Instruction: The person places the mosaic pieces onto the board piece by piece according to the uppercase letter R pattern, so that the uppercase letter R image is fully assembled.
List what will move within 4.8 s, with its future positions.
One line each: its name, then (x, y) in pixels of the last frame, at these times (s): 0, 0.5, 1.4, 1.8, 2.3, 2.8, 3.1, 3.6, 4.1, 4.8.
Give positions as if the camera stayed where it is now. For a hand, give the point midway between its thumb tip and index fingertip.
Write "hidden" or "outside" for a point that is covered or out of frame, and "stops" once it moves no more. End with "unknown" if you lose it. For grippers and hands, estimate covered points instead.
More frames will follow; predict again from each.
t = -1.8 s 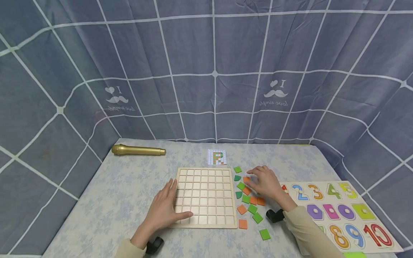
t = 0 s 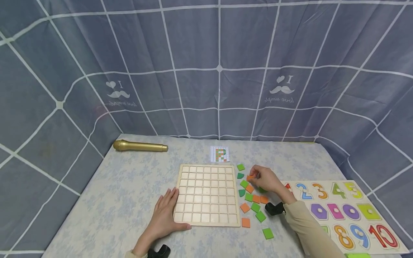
orange square mosaic tile: (250, 178) (232, 173) (202, 175) stops
right hand: (248, 179) (230, 175) (200, 175) (197, 175) (198, 176) (199, 174) (210, 167) (232, 161) (236, 164) (237, 167)

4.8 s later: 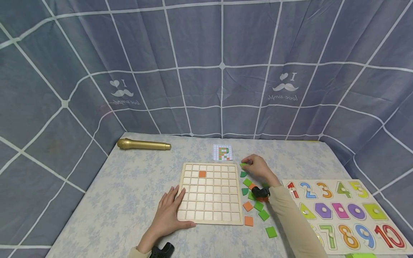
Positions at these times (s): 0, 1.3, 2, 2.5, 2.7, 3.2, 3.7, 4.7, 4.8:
green square mosaic tile: (244, 165) (222, 169) (202, 179) stops
right hand: (240, 166) (220, 172) (200, 178) (200, 179) (200, 180) (201, 181) (227, 169) (263, 169) (264, 170)

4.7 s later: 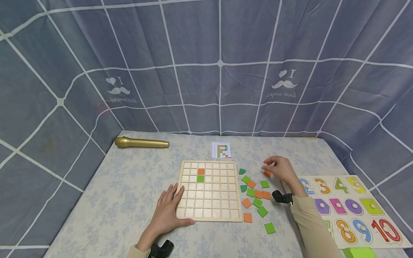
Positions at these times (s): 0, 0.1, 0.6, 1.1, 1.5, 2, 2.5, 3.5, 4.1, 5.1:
orange square mosaic tile: (267, 173) (267, 173) (267, 173) (265, 170) (243, 169) (209, 179) (200, 184) stops
right hand: (262, 166) (262, 167) (264, 174) (260, 172) (240, 171) (208, 178) (198, 184) (199, 187) (214, 176) (241, 176)

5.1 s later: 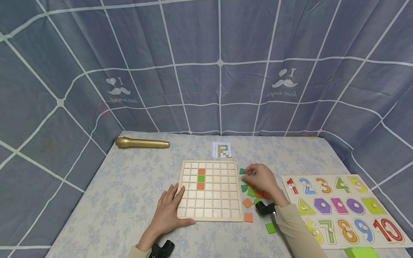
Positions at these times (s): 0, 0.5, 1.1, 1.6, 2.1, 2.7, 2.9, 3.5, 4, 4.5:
green square mosaic tile: hidden (247, 178) (246, 178) (224, 182) (203, 192) (200, 194) stops
right hand: (242, 176) (244, 180) (242, 180) (222, 184) (201, 192) (198, 194) (199, 194) (200, 194) (220, 181) (241, 176)

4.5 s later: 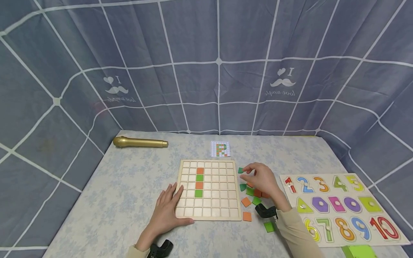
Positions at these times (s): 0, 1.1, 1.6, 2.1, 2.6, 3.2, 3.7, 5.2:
orange square mosaic tile: hidden (251, 183) (251, 182) (233, 180) (204, 196) (198, 203) stops
right hand: (240, 175) (247, 182) (247, 182) (229, 184) (201, 196) (196, 202) (196, 203) (239, 178)

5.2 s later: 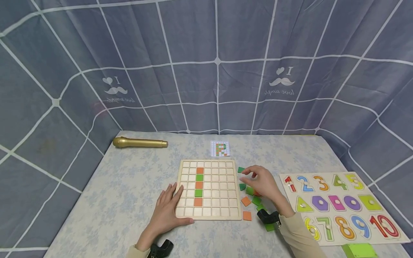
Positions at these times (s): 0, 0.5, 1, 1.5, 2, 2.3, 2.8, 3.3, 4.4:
green square mosaic tile: (264, 182) (264, 182) (264, 182) (263, 183) (260, 182) (250, 180) (216, 197) (198, 210) (197, 212)
right hand: (239, 178) (256, 176) (260, 180) (262, 184) (259, 183) (250, 182) (215, 199) (196, 211) (196, 212)

